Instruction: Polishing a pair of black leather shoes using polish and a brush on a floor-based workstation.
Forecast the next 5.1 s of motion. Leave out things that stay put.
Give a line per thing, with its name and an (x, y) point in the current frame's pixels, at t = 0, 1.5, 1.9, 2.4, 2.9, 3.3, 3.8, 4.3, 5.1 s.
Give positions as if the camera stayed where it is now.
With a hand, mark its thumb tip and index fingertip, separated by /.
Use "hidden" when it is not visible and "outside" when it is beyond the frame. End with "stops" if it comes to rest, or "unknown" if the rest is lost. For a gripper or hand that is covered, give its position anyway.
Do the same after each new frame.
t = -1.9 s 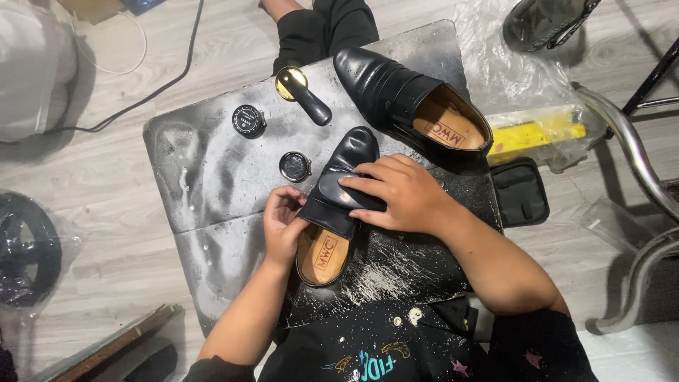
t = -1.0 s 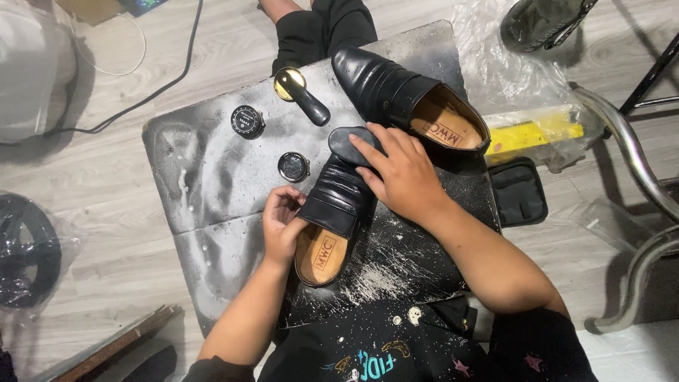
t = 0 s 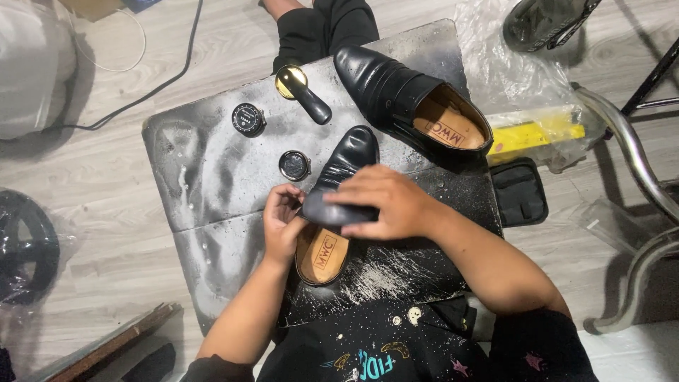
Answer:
black oval shoe brush: (339, 209) (357, 165) (345, 187) (340, 196) (340, 204) (346, 218) (355, 186) (361, 184) (378, 192)
open jar of black shoe polish: (294, 164) (294, 164) (294, 164) (294, 164) (294, 164) (294, 164) (294, 164) (294, 164) (339, 202)
left hand: (314, 210)/(297, 190) (315, 211)/(298, 192) (314, 211)/(296, 190) (315, 209)/(297, 189) (314, 211)/(296, 188) (316, 210)/(297, 188) (284, 194)/(259, 175) (310, 185)/(261, 147) (345, 223)/(298, 137)
right hand: (344, 227)/(328, 193) (354, 195)/(344, 159) (352, 209)/(342, 176) (352, 207)/(340, 181) (347, 220)/(333, 191) (352, 231)/(338, 202) (356, 212)/(348, 182) (372, 205)/(362, 176) (376, 210)/(372, 184)

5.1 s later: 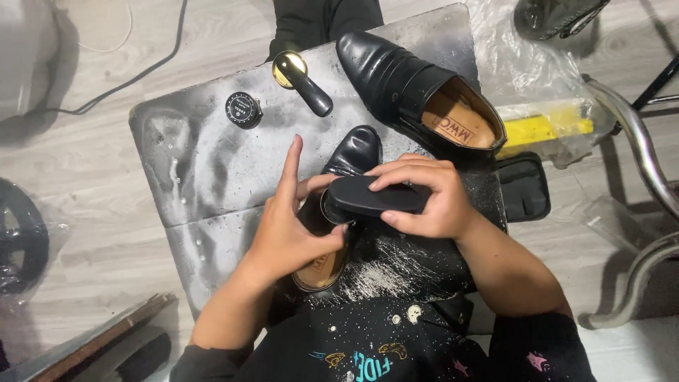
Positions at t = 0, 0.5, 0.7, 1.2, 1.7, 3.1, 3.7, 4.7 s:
black oval shoe brush: (378, 197) (364, 211) (363, 195) (358, 210) (392, 197) (343, 220) (348, 187) (362, 150)
open jar of black shoe polish: (336, 208) (335, 210) (334, 210) (304, 177) (278, 148) (274, 144) stops
left hand: (342, 229)/(292, 137) (340, 233)/(301, 136) (338, 230)/(303, 135) (332, 227)/(301, 129) (287, 167)/(273, 114) (311, 214)/(320, 164) (314, 214)/(323, 164) (317, 211)/(323, 156)
right hand: (376, 217)/(371, 189) (369, 227)/(358, 207) (365, 212)/(359, 193) (364, 227)/(355, 205) (417, 189)/(377, 179) (347, 230)/(331, 198) (347, 212)/(338, 175) (355, 182)/(343, 153)

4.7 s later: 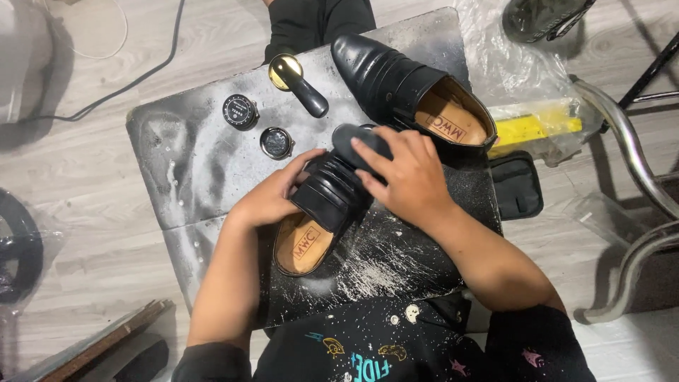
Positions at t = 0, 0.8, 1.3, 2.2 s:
black oval shoe brush: (363, 147) (346, 170) (345, 199) (361, 166)
right hand: (356, 179)/(344, 150) (344, 193)/(336, 178) (349, 213)/(334, 190) (358, 189)/(350, 161)

